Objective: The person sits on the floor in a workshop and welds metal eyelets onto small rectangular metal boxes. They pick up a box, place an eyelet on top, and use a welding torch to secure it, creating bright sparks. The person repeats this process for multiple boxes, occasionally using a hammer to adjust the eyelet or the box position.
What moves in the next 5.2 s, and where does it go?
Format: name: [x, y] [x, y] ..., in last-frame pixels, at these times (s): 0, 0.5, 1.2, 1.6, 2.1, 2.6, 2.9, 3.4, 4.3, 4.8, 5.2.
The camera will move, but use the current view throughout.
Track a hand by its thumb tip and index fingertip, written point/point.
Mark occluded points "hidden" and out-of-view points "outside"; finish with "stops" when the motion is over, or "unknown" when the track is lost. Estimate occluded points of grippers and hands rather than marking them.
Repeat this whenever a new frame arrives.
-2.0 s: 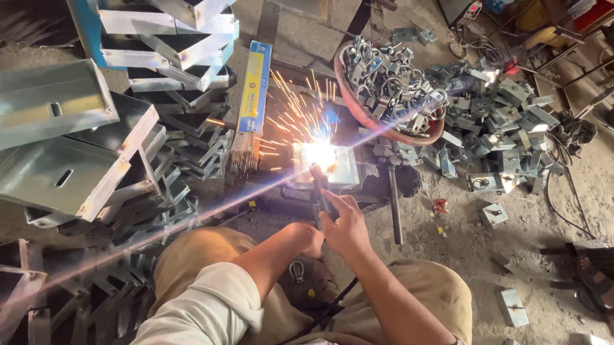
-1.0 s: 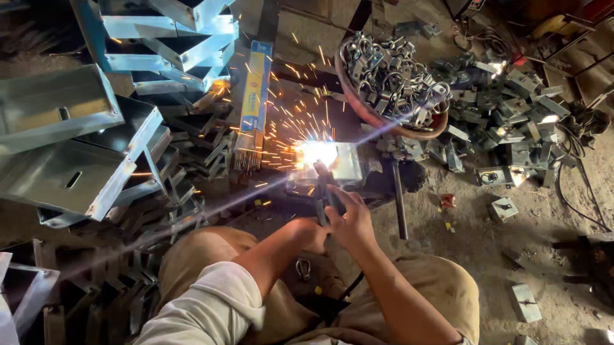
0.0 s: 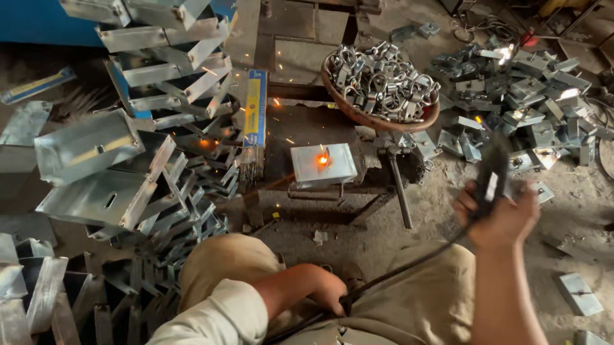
rectangular galvanized metal box: [323, 164] [334, 154] [334, 149] outside outside hidden hidden hidden hidden hidden hidden
rectangular galvanized metal box: hidden hidden hidden hidden hidden hidden outside outside [316, 182] [325, 171] [325, 181]
black welding electrode holder with cable: [491, 179] [502, 293] [510, 300] [515, 299] stops
left hand: [343, 315]/[334, 303] [314, 180]/[302, 132] [302, 166]/[323, 132] [590, 263]/[610, 222] [349, 219]/[347, 201] [235, 202]/[218, 177] [106, 192]/[86, 192] outside [324, 218]/[324, 215] [349, 196]/[346, 193] [423, 128]/[399, 119]
right hand: [527, 185]/[484, 176] [498, 286]/[473, 286] [484, 300]/[477, 309] [480, 308]/[472, 317] [517, 279]/[506, 286] [430, 198]/[424, 197] [358, 208]/[358, 214] [350, 208]/[351, 214] [350, 201]/[351, 205] [344, 203]/[338, 202] [342, 204]/[342, 202]

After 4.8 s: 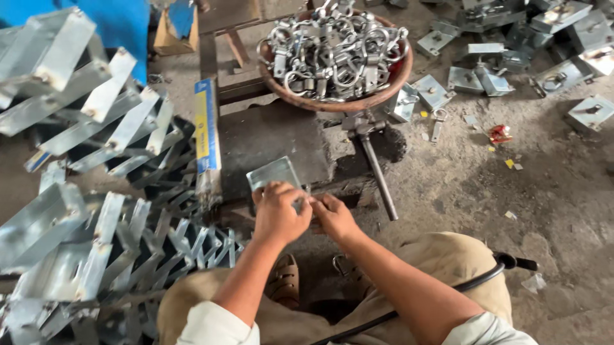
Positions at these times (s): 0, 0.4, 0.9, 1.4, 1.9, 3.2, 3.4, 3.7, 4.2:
rectangular galvanized metal box: [274, 182] [280, 191] [287, 202] [287, 202] [287, 202] [287, 202] [287, 202] [293, 192] [298, 185]
metal eyelet ring with tab: hidden hidden [349, 78] [354, 92] [307, 200] [282, 181] [281, 181] [285, 178] [290, 179]
metal-handled hammer: [374, 168] [374, 168] [374, 168] [374, 168] [374, 168] [440, 236] [366, 209] [324, 201] [330, 208]
left hand: [308, 200]/[305, 196] [374, 92]/[350, 87] [369, 87]/[355, 82] [365, 94]/[356, 92] [295, 170]/[299, 179] [274, 165]/[272, 166] [273, 165]/[273, 167] [276, 164]/[273, 162] [280, 165]/[274, 160]
right hand: [311, 204]/[309, 201] [309, 205]/[313, 200] [323, 196]/[327, 186] [334, 182]/[353, 159] [316, 217]/[324, 216] [418, 230]/[409, 203] [355, 236]/[359, 216] [348, 241]/[350, 215] [348, 234]/[348, 217]

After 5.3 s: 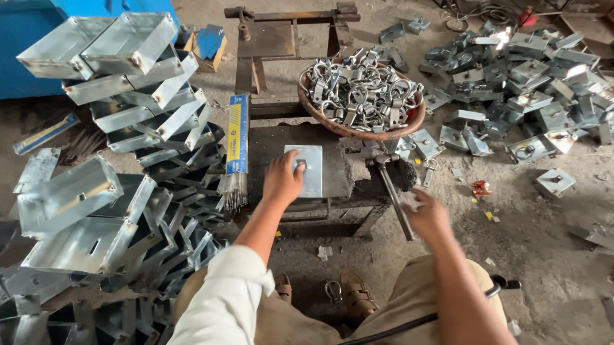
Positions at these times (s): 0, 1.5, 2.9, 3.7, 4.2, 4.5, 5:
black welding electrode holder with cable: [508, 284] [384, 189] [339, 184] [339, 184] [339, 185] [336, 189] [376, 182]
right hand: [403, 206]/[415, 189] [391, 180]/[384, 174] [327, 202]/[338, 180] [325, 203]/[336, 180] [325, 203]/[336, 179] [323, 207]/[336, 184] [381, 176]/[365, 181]

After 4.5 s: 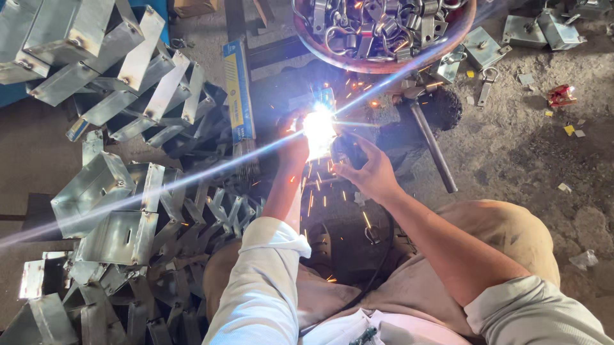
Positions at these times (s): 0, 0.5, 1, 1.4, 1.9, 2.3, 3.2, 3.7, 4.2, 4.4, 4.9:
rectangular galvanized metal box: [315, 125] [315, 125] [315, 125] [304, 125] [299, 141] [328, 140] [324, 140] stops
metal eyelet ring with tab: [310, 120] [310, 121] [310, 122] [287, 120] [302, 152] [326, 130] hidden hidden hidden hidden [326, 138]
black welding electrode holder with cable: [346, 149] [395, 133] [402, 133] [415, 134] [417, 137] [415, 141] [351, 159] [351, 161] [350, 161] [350, 162] [356, 151]
left hand: [303, 118]/[303, 112] [303, 117]/[297, 117] [338, 156]/[287, 147] [315, 145]/[279, 147] [276, 177]/[326, 163] [305, 167]/[288, 123] [297, 180]/[281, 129] stops
right hand: [337, 169]/[352, 137] [408, 118]/[388, 127] [413, 116]/[398, 125] [422, 125]/[412, 128] [422, 127]/[416, 125] [416, 137]/[412, 126] [342, 181]/[358, 151] [342, 183]/[355, 154] [343, 183]/[356, 155] [342, 183]/[356, 154] [346, 179]/[367, 145]

